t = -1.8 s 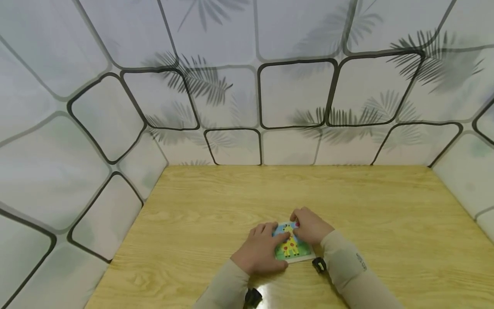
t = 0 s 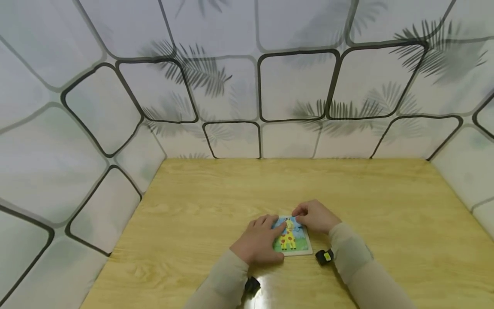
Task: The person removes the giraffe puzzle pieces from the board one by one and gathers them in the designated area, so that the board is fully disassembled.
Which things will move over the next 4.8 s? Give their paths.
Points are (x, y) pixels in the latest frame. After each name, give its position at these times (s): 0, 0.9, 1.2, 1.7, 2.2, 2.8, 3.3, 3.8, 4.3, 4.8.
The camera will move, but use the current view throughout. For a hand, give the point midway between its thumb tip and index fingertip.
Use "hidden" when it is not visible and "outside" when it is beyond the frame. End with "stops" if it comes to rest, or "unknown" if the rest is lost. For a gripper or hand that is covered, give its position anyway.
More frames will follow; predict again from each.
square giraffe puzzle board: (290, 236) (290, 237) (290, 236) (288, 234) (288, 234) (288, 234) (288, 234) (289, 234) (288, 234) (283, 229)
blue puzzle piece with red dot: (297, 221) (316, 218) (346, 219) (352, 220) stops
giraffe head puzzle piece: (289, 223) (289, 223) (289, 223) (289, 223) (289, 223) (283, 221) (283, 220) (306, 210) (324, 216) (325, 216)
right hand: (294, 217) (315, 211) (345, 214) (352, 215) (299, 218) (287, 224) (286, 219) (311, 206) (328, 214) (329, 215)

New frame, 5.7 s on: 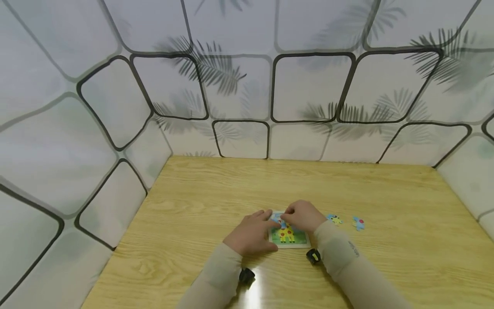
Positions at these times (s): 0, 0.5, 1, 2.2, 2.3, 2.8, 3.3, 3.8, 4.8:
blue and white puzzle piece: (277, 218) (273, 220) (273, 221) (275, 221) (275, 221) (294, 212) (310, 214) (311, 216) hidden
right hand: (282, 218) (276, 217) (277, 215) (275, 212) (276, 211) (295, 204) (308, 209) (311, 213) (295, 214)

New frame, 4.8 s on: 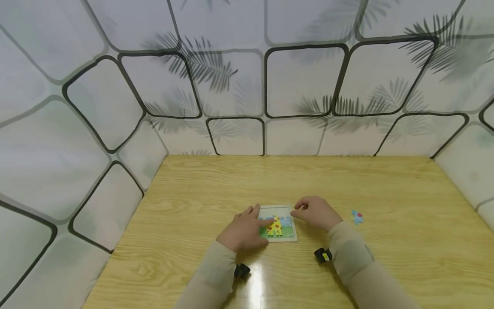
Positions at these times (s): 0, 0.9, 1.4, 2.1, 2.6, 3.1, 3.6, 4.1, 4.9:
blue puzzle piece with yellow tab: (286, 222) (286, 222) (285, 223) (308, 225) (325, 226) (349, 235) (359, 233) stops
right hand: (292, 211) (286, 221) (286, 223) (295, 229) (326, 225) (349, 233) (359, 229) (359, 230) (340, 221)

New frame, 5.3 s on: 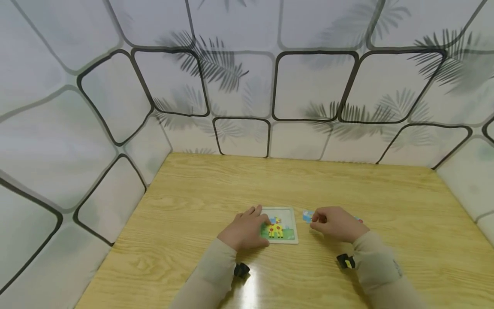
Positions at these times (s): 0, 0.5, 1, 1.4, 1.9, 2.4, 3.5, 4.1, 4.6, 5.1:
yellow giraffe body puzzle piece: (277, 224) (277, 224) (275, 223) (275, 222) (276, 222) (293, 216) (335, 238) stops
right hand: (310, 225) (278, 222) (274, 222) (274, 221) (274, 219) (290, 214) (333, 234) (329, 232) (286, 225) (266, 223)

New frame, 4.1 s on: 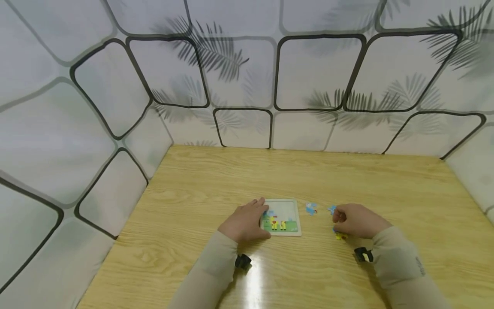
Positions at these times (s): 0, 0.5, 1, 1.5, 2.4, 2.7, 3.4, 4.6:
blue and green puzzle piece: (270, 215) (270, 215) (270, 215) (269, 215) (271, 221) (271, 226) (301, 215) hidden
right hand: (333, 225) (289, 219) (269, 217) (271, 217) (274, 220) (274, 225) (303, 214) (305, 223)

